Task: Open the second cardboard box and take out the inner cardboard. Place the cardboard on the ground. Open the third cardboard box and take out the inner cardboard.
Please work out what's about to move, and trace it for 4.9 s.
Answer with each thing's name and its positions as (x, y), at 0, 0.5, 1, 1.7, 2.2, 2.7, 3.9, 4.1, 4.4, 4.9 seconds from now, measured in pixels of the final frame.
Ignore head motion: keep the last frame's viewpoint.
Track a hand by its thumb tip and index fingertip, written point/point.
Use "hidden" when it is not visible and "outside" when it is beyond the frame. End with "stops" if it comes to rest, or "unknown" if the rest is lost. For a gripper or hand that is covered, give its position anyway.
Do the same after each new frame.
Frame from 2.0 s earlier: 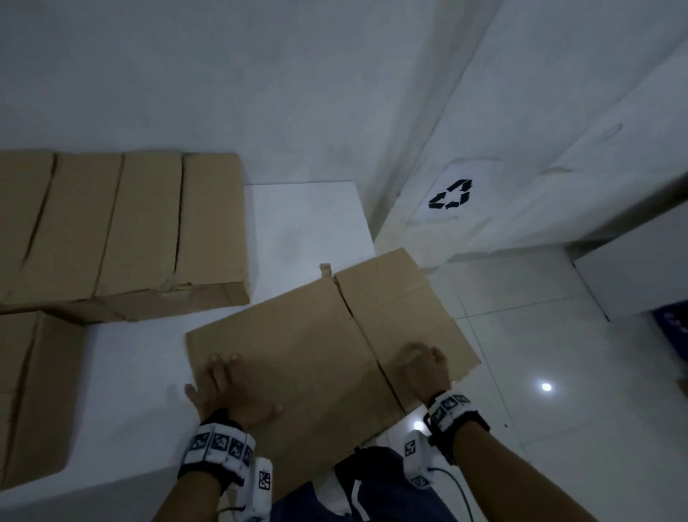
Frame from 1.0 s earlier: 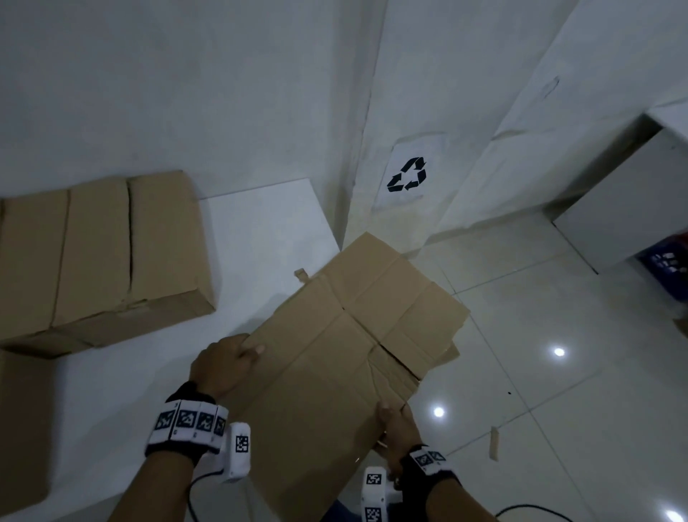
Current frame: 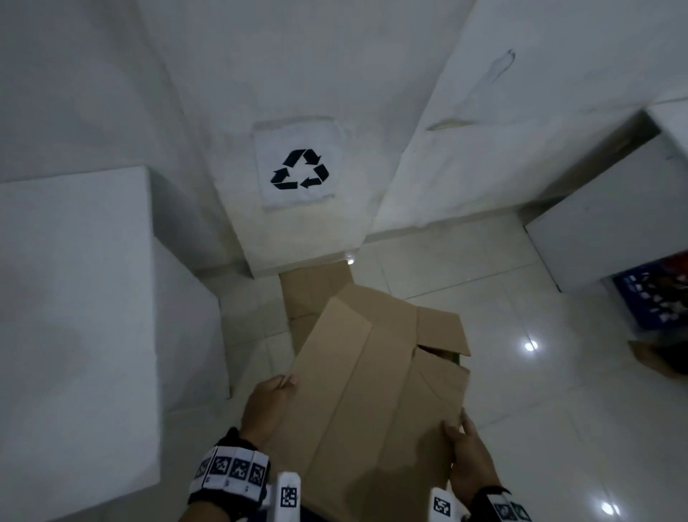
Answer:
flattened brown cardboard box: (371, 404) (354, 330) (333, 313) (145, 360) stops
left hand: (296, 378)/(291, 393) (301, 367)/(306, 363) (307, 360)/(304, 357) (313, 355)/(305, 351) (302, 369)/(303, 366) unknown
right hand: (444, 426)/(453, 407) (398, 343)/(391, 326) (370, 321)/(367, 318) (378, 322)/(376, 317) (403, 342)/(400, 343) unknown

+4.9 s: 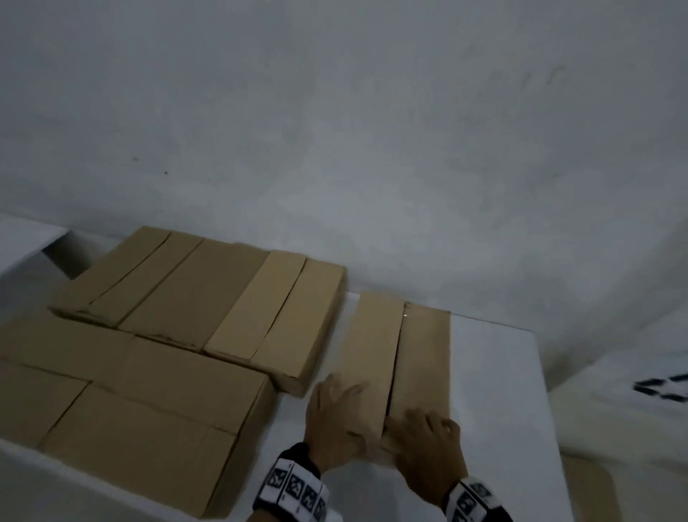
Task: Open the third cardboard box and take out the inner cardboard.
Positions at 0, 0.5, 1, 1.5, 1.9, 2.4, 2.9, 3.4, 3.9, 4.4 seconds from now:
brown cardboard box marked PICO: (396, 371) (416, 385) (415, 387) (434, 410) (441, 418) (441, 419) (431, 430) (442, 456) (446, 454) (452, 448)
left hand: (369, 435)/(363, 382) (418, 447)/(384, 394) (413, 447)/(385, 392) (333, 402)/(341, 372) (369, 437)/(358, 419) (380, 447)/(392, 435) (358, 484)/(393, 456) outside (459, 492)/(442, 478) (426, 456)/(427, 441)
right hand: (402, 495)/(391, 450) (410, 476)/(415, 442) (449, 457)/(431, 429) (551, 503)/(565, 479) (521, 484)/(534, 479) (499, 490)/(503, 472) (514, 487)/(510, 459) (528, 479)/(529, 438) (492, 491)/(484, 467) (465, 490)/(469, 470)

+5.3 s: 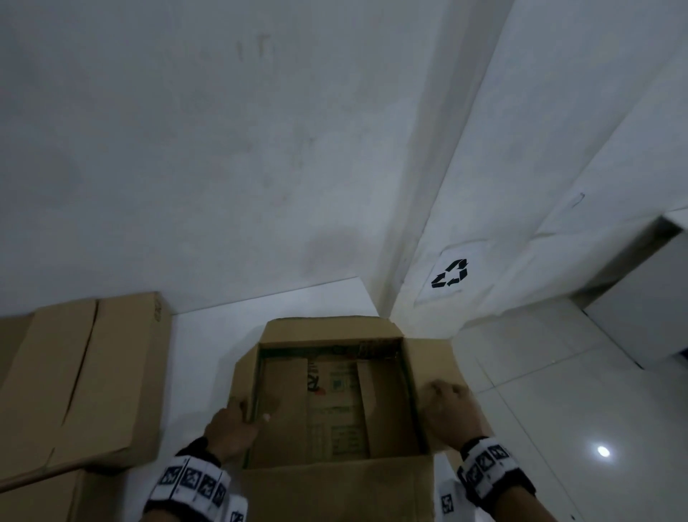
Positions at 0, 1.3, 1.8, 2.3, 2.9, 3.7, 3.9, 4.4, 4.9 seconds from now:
brown cardboard box marked PICO: (335, 409) (338, 425) (366, 404) (357, 398) (343, 403) (367, 375) (335, 383) (321, 436) (318, 437)
left hand: (273, 414)/(244, 401) (262, 348)/(266, 361) (249, 327)/(260, 342) (222, 335)/(235, 347) (223, 328)/(233, 344) (251, 332)/(256, 333) (225, 366)/(225, 356) outside/(218, 504) (256, 502)/(223, 423)
right hand: (424, 404)/(434, 384) (427, 428)/(436, 412) (306, 370)/(296, 379) (280, 369)/(281, 366) (358, 387)/(362, 378) (445, 293)/(463, 299) (428, 314)/(429, 311) (378, 447)/(361, 437) (347, 482)/(335, 452)

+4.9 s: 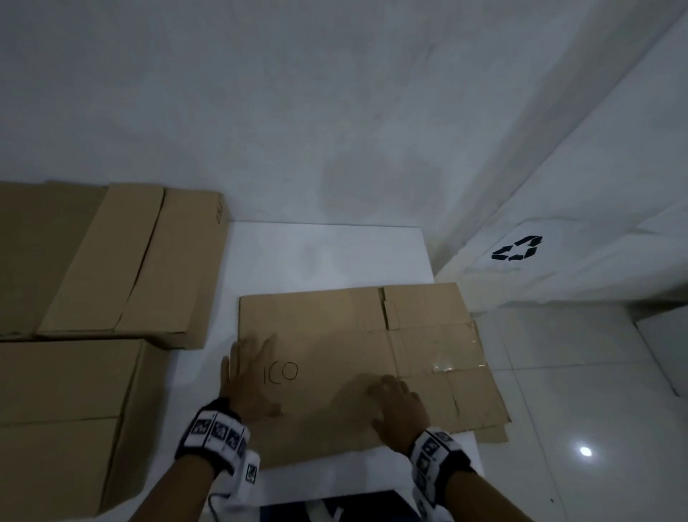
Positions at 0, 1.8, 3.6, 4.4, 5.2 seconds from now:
brown cardboard box marked PICO: (355, 371) (360, 363) (361, 385) (556, 483) (634, 392)
left hand: (288, 410)/(269, 334) (296, 402)/(278, 342) (300, 347)/(304, 346) (502, 473)/(512, 471) (594, 392)/(599, 391)
right hand: (374, 418)/(367, 389) (402, 374)/(424, 340) (400, 437)/(411, 436) outside (681, 449)/(671, 449)

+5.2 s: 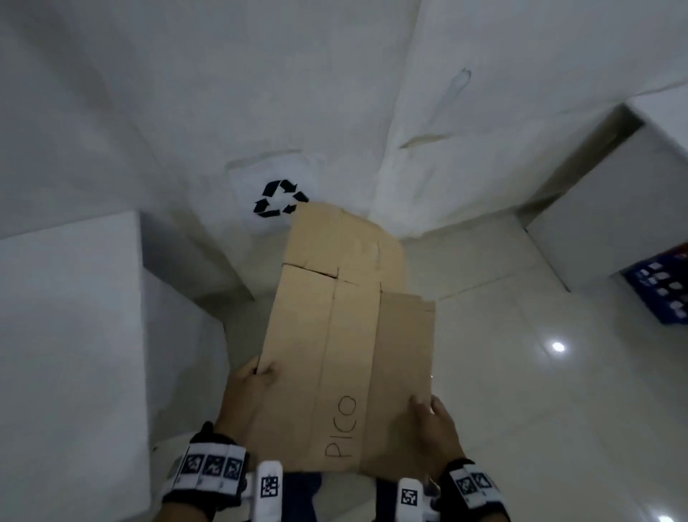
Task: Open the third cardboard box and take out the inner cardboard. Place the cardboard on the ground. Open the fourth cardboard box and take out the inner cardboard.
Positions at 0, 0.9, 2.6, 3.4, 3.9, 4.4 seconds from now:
brown cardboard box marked PICO: (344, 350) (341, 353) (319, 340) stops
left hand: (277, 368)/(287, 364) (318, 391)/(318, 386) unknown
right hand: (414, 397)/(409, 398) (383, 369)/(380, 369) unknown

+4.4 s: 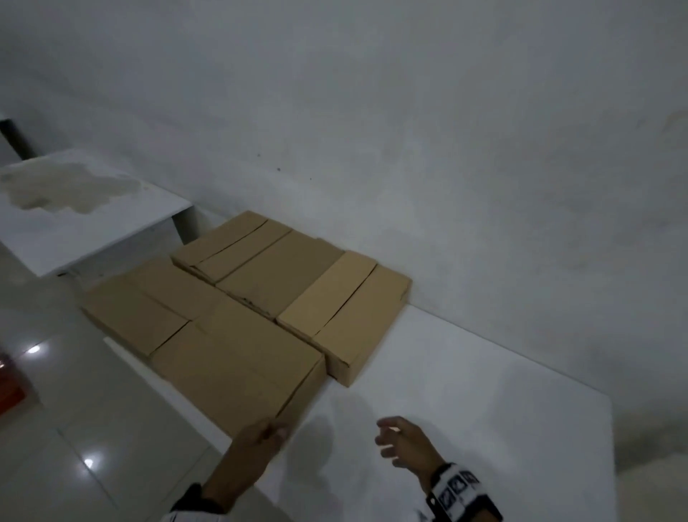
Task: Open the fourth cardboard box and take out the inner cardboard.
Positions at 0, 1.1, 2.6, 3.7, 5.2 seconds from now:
brown cardboard box: (346, 309) (372, 332) (473, 417) (473, 429) (449, 462)
left hand: (285, 431)/(294, 434) (338, 335)/(331, 318) (421, 447)/(417, 397) (380, 409)/(384, 382) (446, 502)/(432, 494)
right hand: (381, 429)/(377, 429) (384, 391)/(377, 377) (471, 495)/(471, 496) outside (500, 479)/(490, 469)

